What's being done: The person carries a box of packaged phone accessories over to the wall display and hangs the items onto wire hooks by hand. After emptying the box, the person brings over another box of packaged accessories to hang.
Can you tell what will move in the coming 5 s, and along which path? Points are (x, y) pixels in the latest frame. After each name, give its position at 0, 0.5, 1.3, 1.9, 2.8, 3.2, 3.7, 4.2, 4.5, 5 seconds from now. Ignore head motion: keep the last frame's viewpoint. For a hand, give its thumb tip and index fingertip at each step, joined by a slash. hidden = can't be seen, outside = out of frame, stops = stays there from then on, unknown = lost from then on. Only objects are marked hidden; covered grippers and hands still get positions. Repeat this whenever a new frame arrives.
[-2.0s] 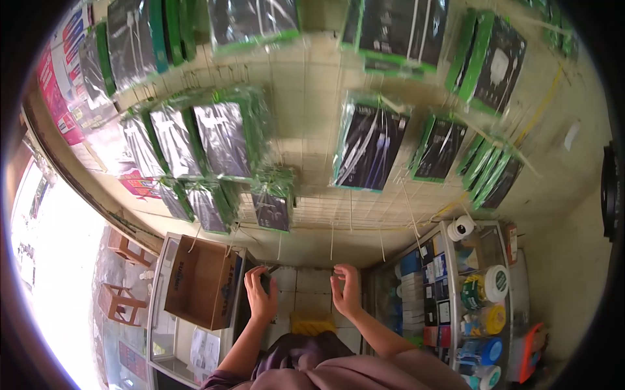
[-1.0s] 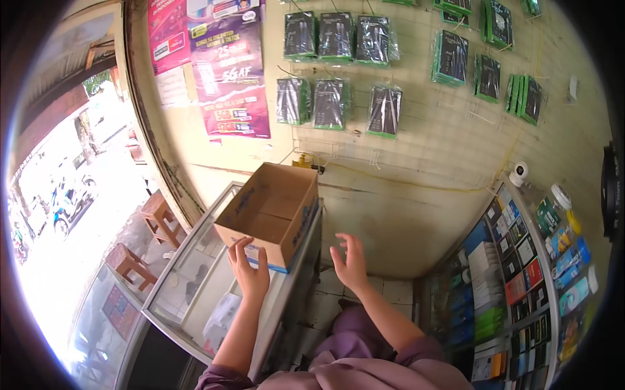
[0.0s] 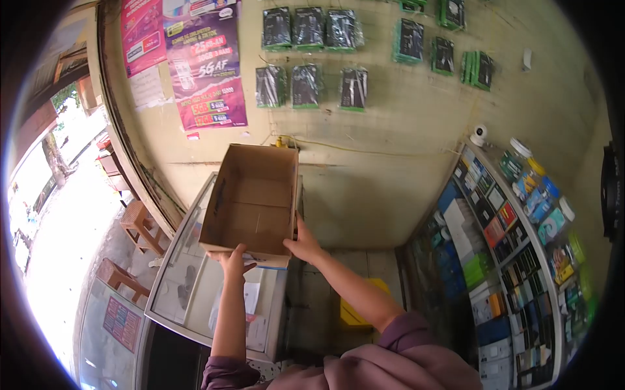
empty cardboard box: (254, 203) (370, 282) outside hidden hidden outside outside stops
left hand: (244, 245)/(214, 246) (331, 338)/(307, 306) (401, 389)/(422, 366) outside outside outside outside outside outside outside
right hand: (285, 242)/(297, 213) (404, 314)/(430, 290) outside unknown

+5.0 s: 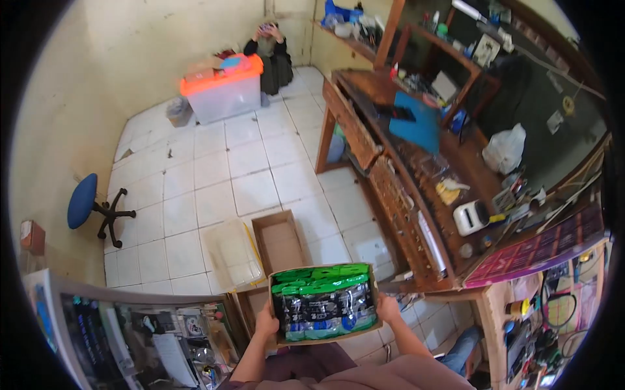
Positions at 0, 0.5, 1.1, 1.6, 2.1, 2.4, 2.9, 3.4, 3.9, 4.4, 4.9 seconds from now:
cardboard box of green and black packets: (324, 303) (305, 351) outside hidden hidden hidden hidden hidden hidden hidden hidden
left hand: (274, 317)/(270, 297) (231, 370)/(227, 350) outside unknown
right hand: (378, 301)/(380, 298) (389, 338)/(390, 335) outside unknown

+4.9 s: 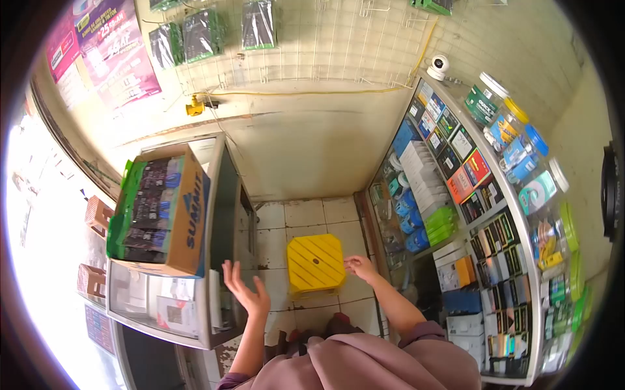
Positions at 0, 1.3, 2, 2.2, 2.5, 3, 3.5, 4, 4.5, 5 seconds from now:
yellow plastic stool: (315, 263) (294, 309) (280, 311) (280, 311) (280, 311) (280, 311) (280, 311) (280, 311) hidden hidden
bunch of green and black cable packets: hidden hidden hidden hidden hidden hidden (152, 199) (148, 195) (169, 130) (327, 66)
left hand: (254, 279)/(237, 263) (272, 313)/(264, 309) (283, 226)/(275, 213) (290, 183)/(281, 170) (251, 177)/(240, 165) (158, 194)/(138, 197) (154, 211)/(137, 232) (158, 203)/(137, 218) (170, 145)/(151, 148) (314, 73)/(304, 65)
right hand: (347, 262)/(344, 259) (318, 307)/(321, 298) (351, 196)/(346, 185) (346, 156)/(341, 146) (308, 132)/(300, 123) (182, 147)/(173, 141) (157, 186)/(149, 157) (154, 189)/(150, 180) (186, 124)/(182, 118) (335, 75)/(343, 56)

